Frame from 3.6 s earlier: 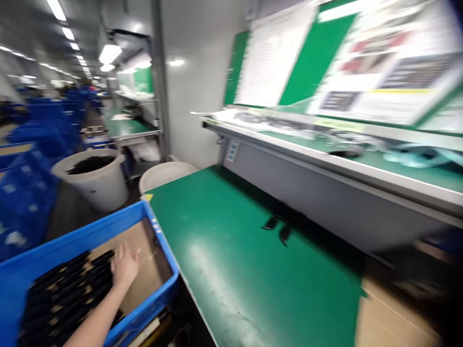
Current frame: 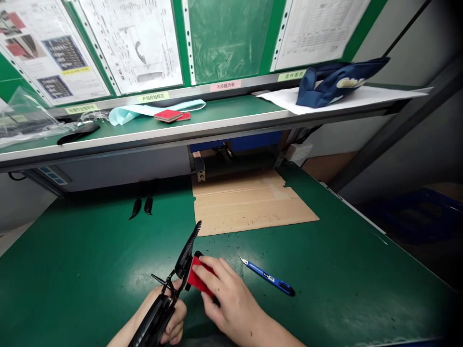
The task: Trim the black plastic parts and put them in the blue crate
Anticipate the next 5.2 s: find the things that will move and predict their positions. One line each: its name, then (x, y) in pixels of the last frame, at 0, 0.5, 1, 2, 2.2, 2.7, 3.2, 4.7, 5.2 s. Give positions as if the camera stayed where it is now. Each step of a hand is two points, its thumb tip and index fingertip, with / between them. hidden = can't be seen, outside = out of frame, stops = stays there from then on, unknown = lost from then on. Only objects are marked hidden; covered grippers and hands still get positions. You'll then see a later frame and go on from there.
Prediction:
red sanding pad: (200, 276) (204, 280) (212, 270) (218, 269) stops
black plastic runner: hidden (165, 292) (173, 294) (192, 299) (188, 294) (174, 252) (184, 260) hidden (12, 284)
curved black plastic part: hidden hidden hidden hidden hidden (175, 291) (183, 296) hidden hidden
right hand: (209, 299)/(189, 277) (218, 288)/(199, 273) (227, 276)/(215, 263) (219, 263)/(212, 259) (219, 237)/(218, 237) (202, 267)/(201, 248) (205, 282)/(200, 263) (196, 303)/(197, 307) unknown

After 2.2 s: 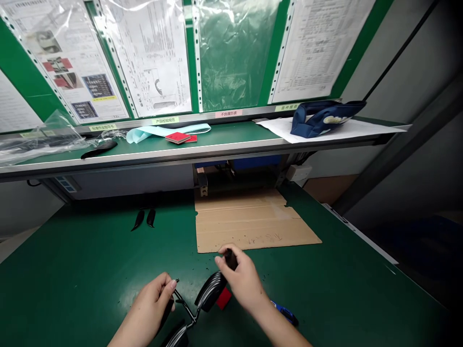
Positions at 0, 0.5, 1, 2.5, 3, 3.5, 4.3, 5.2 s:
blue utility knife: (282, 310) (282, 310) (282, 310) (282, 310) (282, 310) (282, 310) (240, 308) (252, 313)
black plastic runner: (187, 308) (176, 265) (183, 275) hidden (18, 289) hidden hidden hidden
curved black plastic part: hidden (173, 308) (181, 315) hidden hidden (195, 319) outside outside
left hand: (175, 275)/(169, 297) (164, 270)/(165, 284) (174, 277)/(176, 291) unknown
right hand: (218, 254)/(218, 254) (201, 285)/(201, 265) (203, 301)/(199, 281) (192, 325)/(194, 331) unknown

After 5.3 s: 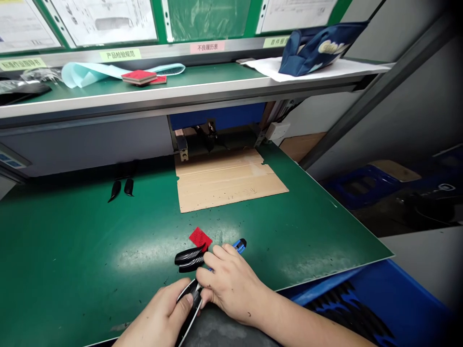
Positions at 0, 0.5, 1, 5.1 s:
blue utility knife: (230, 252) (216, 272) (230, 250) hidden
left hand: (196, 292)/(203, 292) (192, 292)/(192, 273) (189, 281)/(193, 278) unknown
right hand: (194, 294)/(206, 281) (206, 291)/(207, 280) (195, 289)/(205, 263) outside/(227, 300)

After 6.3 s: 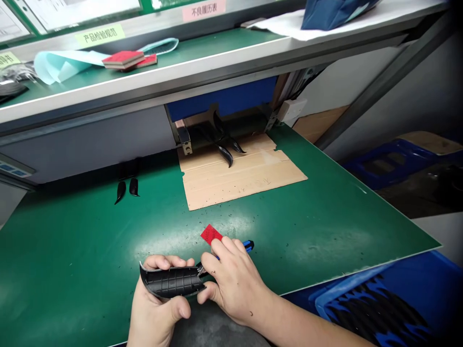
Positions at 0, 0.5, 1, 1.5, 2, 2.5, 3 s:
blue utility knife: (235, 254) (218, 281) (224, 260) (229, 264) (238, 265) (251, 268) (248, 270)
curved black plastic part: (171, 280) (176, 287) (167, 282) (183, 271) (175, 286) (178, 292) (179, 297)
curved black plastic part: hidden hidden (210, 268) (204, 288) (179, 263) (181, 281) (183, 289)
left hand: (187, 305)/(166, 267) (195, 312)/(168, 274) (180, 294)/(162, 264) (200, 278)/(197, 268) (179, 271)/(182, 251) (182, 295)/(177, 264) (185, 308)/(179, 273)
right hand: (200, 303)/(209, 272) (207, 309)/(210, 288) (212, 268)/(214, 261) (221, 268)/(213, 270) (211, 302)/(207, 264) (209, 305)/(216, 283) (203, 306)/(220, 302)

